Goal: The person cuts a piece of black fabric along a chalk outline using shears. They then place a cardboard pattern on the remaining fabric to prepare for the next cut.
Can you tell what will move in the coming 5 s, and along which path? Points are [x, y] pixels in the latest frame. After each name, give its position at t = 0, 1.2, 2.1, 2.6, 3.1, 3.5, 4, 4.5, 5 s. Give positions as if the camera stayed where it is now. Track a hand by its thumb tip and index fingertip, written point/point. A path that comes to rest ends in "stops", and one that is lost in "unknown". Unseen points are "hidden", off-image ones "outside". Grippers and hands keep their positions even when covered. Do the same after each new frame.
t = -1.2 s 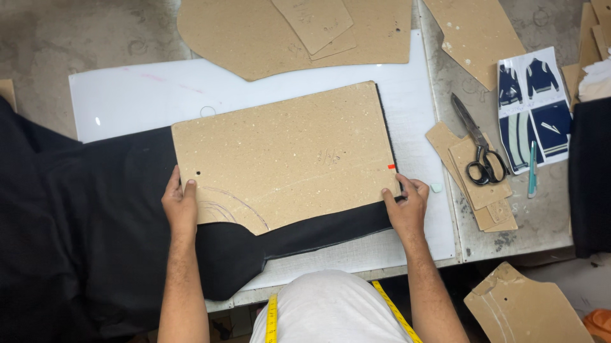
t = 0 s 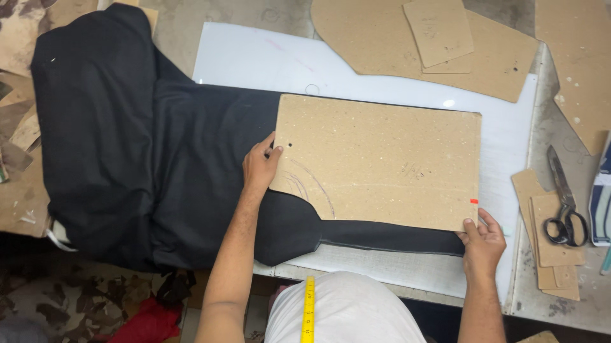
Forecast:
cardboard pattern with red tape mark: [377, 162] [363, 156] [365, 154] [361, 155] [362, 155] [363, 159] [364, 155] [356, 152] [358, 154]
left hand: [281, 148]/[273, 132] [277, 145]/[273, 137] [277, 154]/[273, 140] [272, 154]/[271, 140] [275, 154]/[270, 141] [275, 156]/[271, 145] [275, 152]/[271, 141] stops
right hand: [468, 221]/[478, 211] [464, 232]/[479, 218] [465, 234]/[481, 219] [463, 234]/[478, 220] [514, 241]/[525, 232] [472, 238]/[480, 228] [466, 239]/[474, 240] [472, 242]/[473, 233] [470, 241]/[482, 230]

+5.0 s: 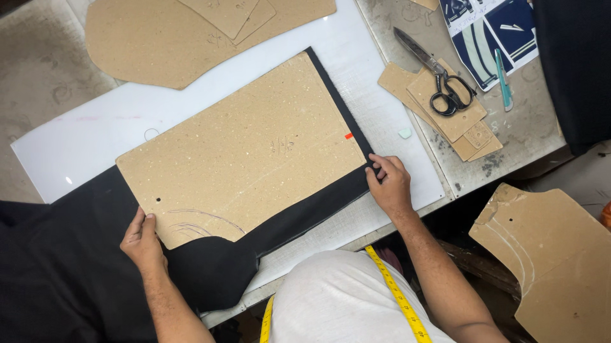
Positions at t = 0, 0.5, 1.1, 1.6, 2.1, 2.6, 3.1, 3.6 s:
pale green tailor's chalk: [405, 132] [405, 132] [406, 118] [342, 87] [317, 57] [325, 72] [396, 184] [380, 160]
left hand: [150, 216]/[143, 207] [158, 215]/[149, 208] [162, 208]/[133, 203] [335, 194]/[327, 161] [329, 161]/[313, 125] [326, 124]/[301, 63] [325, 122]/[301, 71] [182, 242]/[160, 230]
right hand: [369, 172]/[370, 156] [376, 158]/[376, 150] [403, 121]/[401, 114] [338, 85]/[342, 77] [316, 61]/[322, 61] [322, 73]/[322, 67] [392, 185]/[393, 173] [364, 167]/[368, 151]

